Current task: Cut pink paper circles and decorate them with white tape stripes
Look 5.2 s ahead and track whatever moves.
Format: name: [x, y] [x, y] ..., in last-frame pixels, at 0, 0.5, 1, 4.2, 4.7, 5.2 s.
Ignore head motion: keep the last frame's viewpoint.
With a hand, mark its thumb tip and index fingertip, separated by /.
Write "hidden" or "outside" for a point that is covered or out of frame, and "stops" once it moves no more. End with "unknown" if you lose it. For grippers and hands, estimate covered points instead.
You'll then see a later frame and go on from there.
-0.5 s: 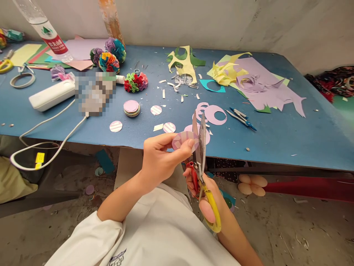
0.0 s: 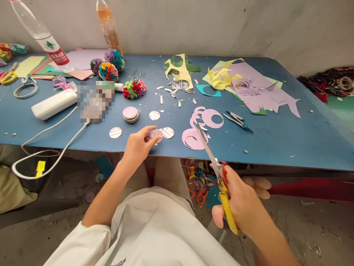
large scissors with red and yellow handles: [219, 176] [235, 167] [224, 167] [221, 119] stops
left hand: [161, 136]/[158, 132] [182, 141]/[183, 140] [183, 142]/[187, 150] [91, 186]/[88, 186] [124, 175]/[122, 179] [152, 131]/[150, 130]
right hand: [207, 189]/[210, 172] [225, 189]/[247, 163] [224, 187]/[243, 159] unknown

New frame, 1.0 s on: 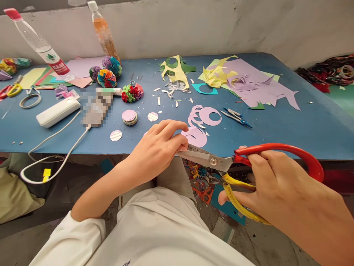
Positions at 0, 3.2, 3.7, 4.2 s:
large scissors with red and yellow handles: [224, 163] [219, 116] stops
left hand: [178, 140]/[183, 148] [95, 190]/[92, 190] [126, 177]/[125, 181] [151, 133]/[149, 132]

